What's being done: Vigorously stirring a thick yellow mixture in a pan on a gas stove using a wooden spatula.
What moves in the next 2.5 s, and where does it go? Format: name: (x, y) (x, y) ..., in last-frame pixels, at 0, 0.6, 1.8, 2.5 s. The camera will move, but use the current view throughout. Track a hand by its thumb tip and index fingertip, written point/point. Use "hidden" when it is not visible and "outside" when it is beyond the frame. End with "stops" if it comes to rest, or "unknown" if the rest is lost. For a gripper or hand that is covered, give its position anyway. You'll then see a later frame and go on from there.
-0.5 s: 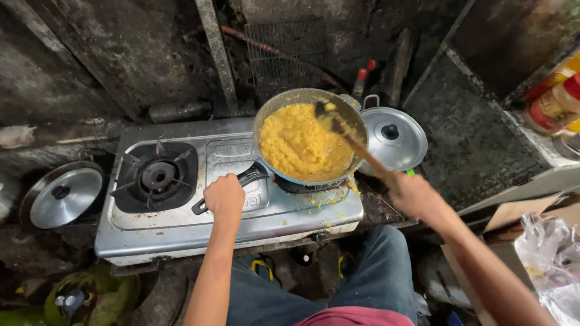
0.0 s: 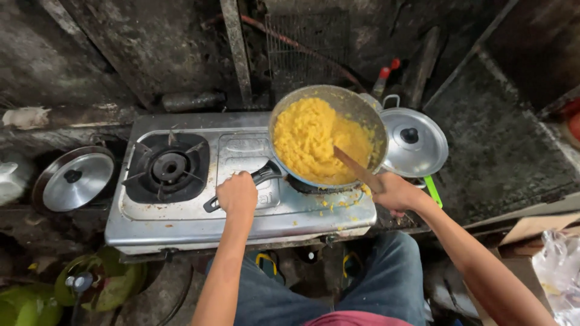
wooden spatula: (361, 172) (388, 166) (352, 187) (343, 188)
right hand: (376, 199)/(379, 200) (428, 211)/(426, 200) (375, 214)/(383, 211) (350, 214)/(366, 206)

